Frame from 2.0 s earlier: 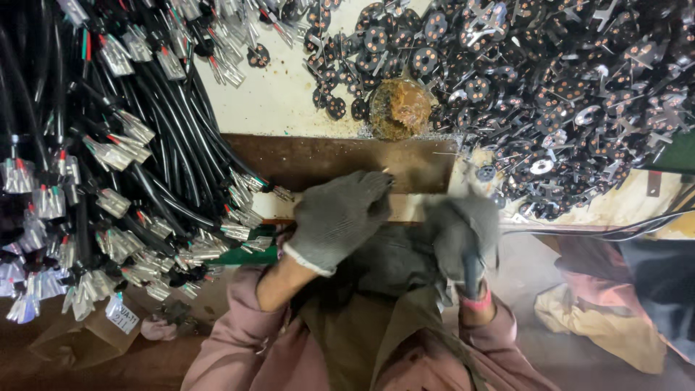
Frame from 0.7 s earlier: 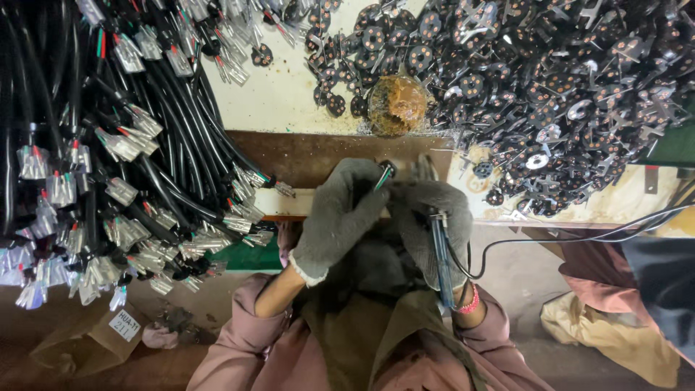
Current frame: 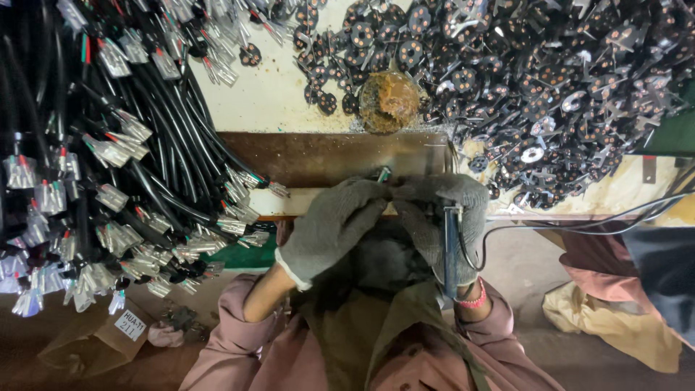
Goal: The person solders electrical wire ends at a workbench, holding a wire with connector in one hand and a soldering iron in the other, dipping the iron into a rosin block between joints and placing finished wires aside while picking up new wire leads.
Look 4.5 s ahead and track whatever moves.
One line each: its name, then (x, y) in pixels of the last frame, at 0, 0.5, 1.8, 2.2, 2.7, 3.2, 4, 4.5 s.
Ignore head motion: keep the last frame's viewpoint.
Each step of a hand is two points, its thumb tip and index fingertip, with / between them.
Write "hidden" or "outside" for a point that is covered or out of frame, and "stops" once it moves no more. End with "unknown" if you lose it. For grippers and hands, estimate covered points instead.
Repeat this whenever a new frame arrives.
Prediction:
blue-handled soldering iron: (451, 230) (455, 229) (459, 222) (464, 227) (458, 228) (428, 224) (431, 221) (441, 249)
black cable with red and green leads: (383, 179) (387, 186) (388, 180) (341, 80) (334, 92) (386, 199) (385, 175) (387, 178)
left hand: (378, 209)/(381, 197) (382, 215)/(386, 202) (389, 196)/(387, 185) (337, 165)/(339, 145) (341, 134)/(339, 122) (385, 211)/(383, 198) (381, 182)/(379, 170) (381, 182)/(378, 172)
right hand: (398, 205)/(406, 191) (400, 214)/(418, 191) (404, 201)/(411, 192) (426, 194)/(428, 185) (421, 188)/(426, 180) (399, 208)/(410, 183) (393, 193)/(400, 167) (417, 209)/(419, 202)

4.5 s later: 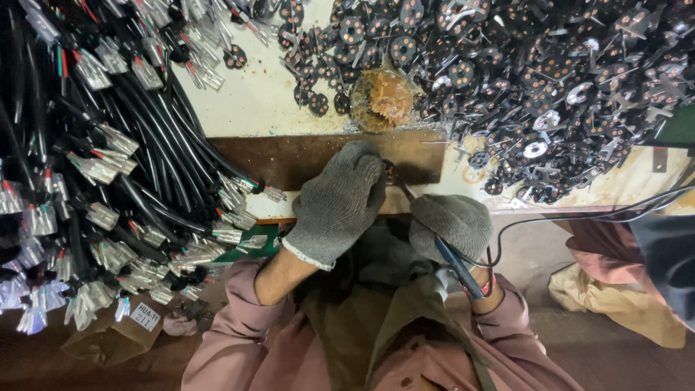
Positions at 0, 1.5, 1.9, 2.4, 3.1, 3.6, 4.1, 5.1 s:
blue-handled soldering iron: (443, 244) (437, 241) (431, 243) (430, 241) (441, 239) (478, 229) (451, 219) (435, 212)
black cable with red and green leads: (386, 174) (386, 172) (388, 175) (385, 171) (387, 172) (359, 167) (359, 167) (372, 168)
round black connector disc: (388, 168) (389, 168) (391, 171) (388, 168) (390, 170) (364, 165) (363, 166) (376, 167)
left hand: (379, 179)/(376, 169) (383, 186)/(380, 174) (385, 201)/(382, 178) (384, 191)/(379, 175) (386, 182)/(379, 172) (357, 177)/(351, 172) (359, 177)/(356, 169) (372, 172)/(363, 170)
right hand: (418, 204)/(419, 197) (407, 231)/(414, 208) (410, 231)/(408, 215) (406, 230)/(410, 210) (416, 223)/(424, 207) (437, 179)/(449, 169) (423, 161)/(432, 150) (409, 171)/(441, 152)

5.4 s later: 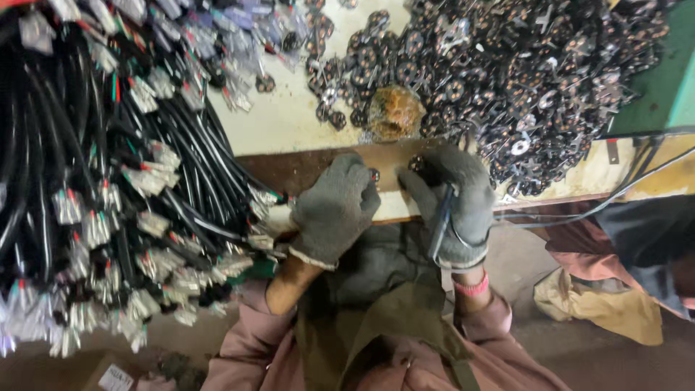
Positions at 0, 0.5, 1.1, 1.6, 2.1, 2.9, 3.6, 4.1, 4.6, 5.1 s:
blue-handled soldering iron: (446, 206) (439, 209) (433, 211) (444, 175) (432, 163) (456, 216) (446, 223) (459, 228) (470, 261) (459, 211)
black cable with red and green leads: (370, 176) (370, 178) (380, 188) (364, 188) stops
round black connector disc: (374, 175) (374, 176) (383, 186) (368, 187) stops
round black connector disc with metal tab: hidden hidden hidden hidden hidden (415, 155) (408, 170) stops
left hand: (370, 182)/(365, 181) (369, 183)/(365, 183) (376, 202)/(374, 188) (362, 196)/(360, 197) (362, 188)/(360, 191) (362, 193)/(360, 194) (363, 198)/(361, 197) (360, 191)/(360, 192) stops
right hand: (413, 176)/(436, 155) (415, 190)/(410, 165) (398, 183)/(417, 174) (412, 135)/(437, 123) (413, 127)/(429, 107) (423, 178)/(448, 171) (416, 188)/(431, 178) (427, 207)/(444, 192) (442, 217)/(454, 215) (454, 182)/(455, 168)

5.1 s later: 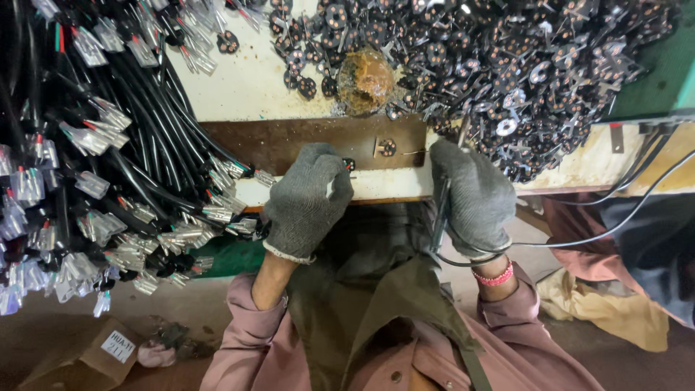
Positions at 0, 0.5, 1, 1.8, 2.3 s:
blue-handled soldering iron: (445, 195) (450, 163) (446, 202) (457, 179) (442, 187)
black cable with red and green leads: (345, 166) (344, 160) (370, 165) outside hidden
round black connector disc: (349, 165) (350, 159) (374, 164) hidden hidden
left hand: (338, 166)/(339, 168) (344, 169)/(341, 159) (362, 170)/(359, 169) (391, 176)/(405, 152) (159, 122)/(154, 117)
right hand: (443, 165)/(443, 149) (400, 135)/(413, 124) (426, 182)/(428, 175) (430, 160)/(447, 149) (415, 157)/(437, 146)

